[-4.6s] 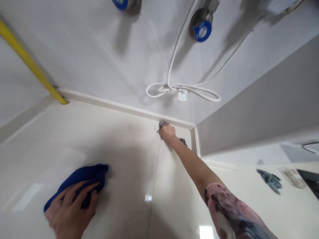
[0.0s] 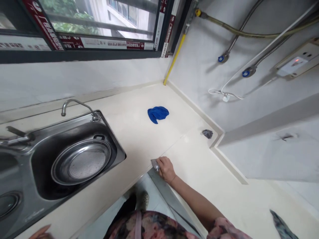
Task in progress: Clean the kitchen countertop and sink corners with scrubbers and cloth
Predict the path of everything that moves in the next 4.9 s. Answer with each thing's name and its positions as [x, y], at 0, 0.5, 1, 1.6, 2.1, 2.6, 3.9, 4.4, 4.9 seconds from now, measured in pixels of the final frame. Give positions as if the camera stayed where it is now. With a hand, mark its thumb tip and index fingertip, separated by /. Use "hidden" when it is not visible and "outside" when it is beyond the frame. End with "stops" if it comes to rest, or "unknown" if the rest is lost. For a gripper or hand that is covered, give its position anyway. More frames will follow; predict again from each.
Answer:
small grey scrubbing cloth: [156, 165] [168, 157] [148, 155] [152, 161] [95, 193] [113, 183] [99, 195] outside [100, 202]
right hand: [159, 165]/[154, 161] [170, 160]/[169, 151] [151, 160]/[150, 151] [153, 165]/[157, 154] [101, 196]/[101, 180] [118, 186]/[115, 174] [101, 202]/[104, 182] outside [109, 206]/[101, 197]

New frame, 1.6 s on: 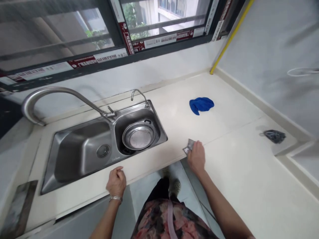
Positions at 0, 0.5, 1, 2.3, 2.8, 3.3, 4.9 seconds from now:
small grey scrubbing cloth: [189, 147] [145, 156] [157, 154] [147, 159] [103, 187] [148, 164] [98, 196]
left hand: [118, 171]/[121, 168] [117, 172]/[120, 168] [137, 159]/[135, 153] unknown
right hand: [190, 151]/[196, 141] [149, 160]/[149, 149] [160, 157]/[158, 147] [148, 164]/[151, 151] [105, 193]/[104, 179] [153, 168]/[149, 160] [101, 199]/[102, 196]

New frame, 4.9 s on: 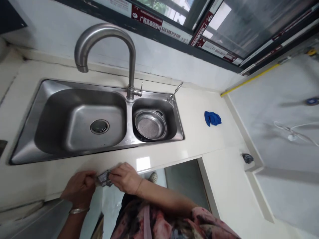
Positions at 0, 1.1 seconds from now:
small grey scrubbing cloth: [104, 178] [97, 169]
right hand: [108, 182]/[107, 178] [101, 174]/[96, 168]

